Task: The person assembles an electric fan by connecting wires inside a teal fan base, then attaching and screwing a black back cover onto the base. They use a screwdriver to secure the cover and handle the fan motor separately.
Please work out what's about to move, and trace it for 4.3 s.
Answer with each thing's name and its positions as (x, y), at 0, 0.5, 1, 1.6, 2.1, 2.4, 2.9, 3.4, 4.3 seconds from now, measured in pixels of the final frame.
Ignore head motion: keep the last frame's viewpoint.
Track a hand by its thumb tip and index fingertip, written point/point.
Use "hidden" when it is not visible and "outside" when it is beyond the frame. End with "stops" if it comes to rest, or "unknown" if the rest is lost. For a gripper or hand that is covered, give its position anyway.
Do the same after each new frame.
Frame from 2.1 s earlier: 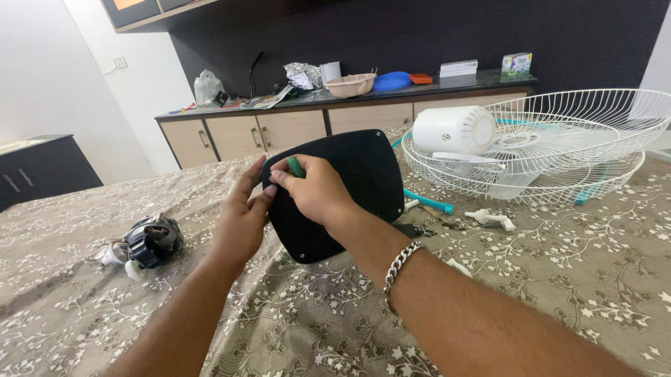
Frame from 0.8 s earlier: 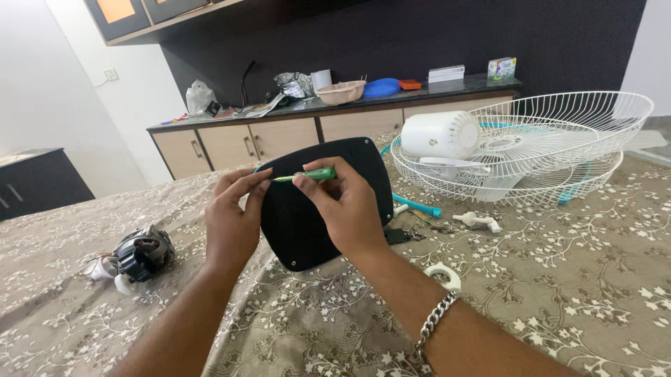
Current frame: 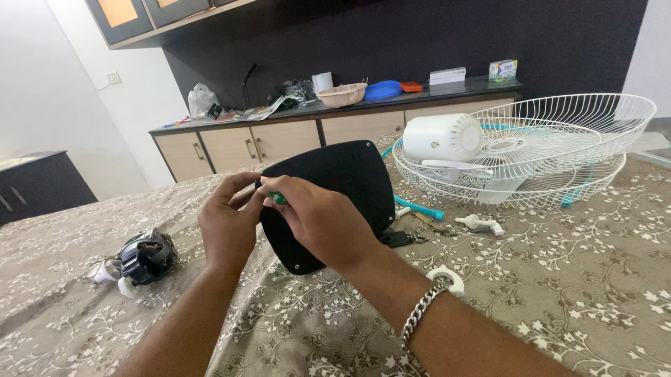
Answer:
green screwdriver: (277, 197) (279, 197) (270, 188) hidden hidden hidden hidden hidden (268, 213)
left hand: (264, 190)/(258, 177) (264, 190)/(258, 177) (262, 192)/(258, 182) (258, 195)/(255, 183) (249, 193)/(251, 185) (253, 198)/(252, 184) (255, 190)/(244, 183) (254, 192)/(250, 182) (255, 193)/(251, 180)
right hand: (270, 205)/(268, 187) (277, 205)/(272, 187) (266, 192)/(258, 171) (266, 200)/(248, 161) (243, 194)/(224, 171) (253, 210)/(229, 196) (268, 203)/(247, 184) (258, 195)/(238, 180) (255, 213)/(252, 194)

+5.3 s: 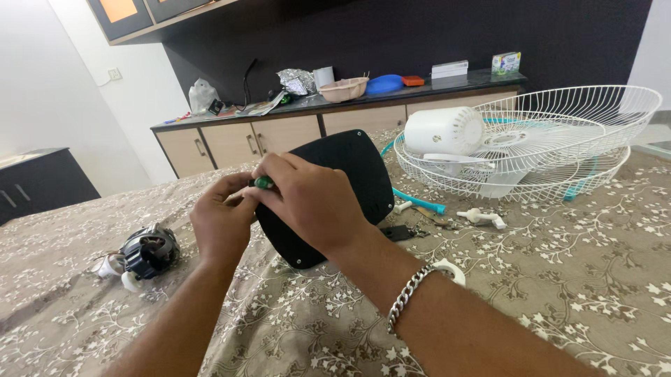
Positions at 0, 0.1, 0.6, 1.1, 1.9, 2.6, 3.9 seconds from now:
fan base with black cover: (333, 193) (334, 192) (332, 191) (330, 194) (332, 195) (322, 201) (60, 199)
green screwdriver: (262, 182) (262, 185) (275, 188) (266, 181) (269, 183) (271, 184) (364, 210)
left hand: (254, 189)/(253, 176) (256, 188)/(256, 176) (261, 186)/(257, 179) (264, 187)/(247, 164) (263, 187)/(252, 170) (275, 194)/(248, 174) (63, 223)/(27, 228)
right hand: (252, 191)/(268, 175) (246, 191)/(270, 174) (260, 190)/(276, 181) (273, 187)/(289, 169) (275, 182)/(281, 180) (278, 176)/(293, 192) (356, 216)/(357, 218)

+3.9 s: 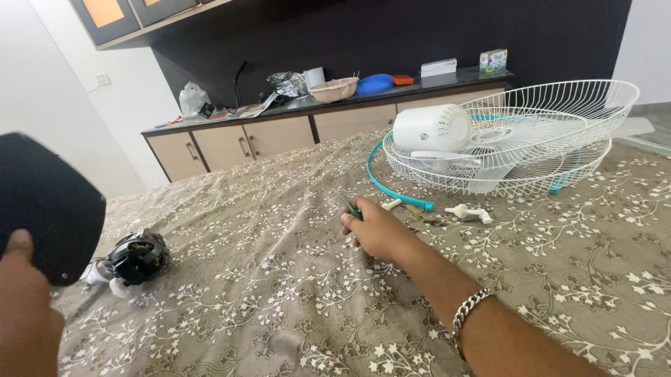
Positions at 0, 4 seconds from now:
fan base with black cover: (44, 207) (39, 325)
metal fan motor: (137, 258) (290, 232)
left hand: (47, 232)/(11, 237) (284, 232)/(269, 211)
right hand: (344, 216)/(346, 218) (322, 23)/(301, 24)

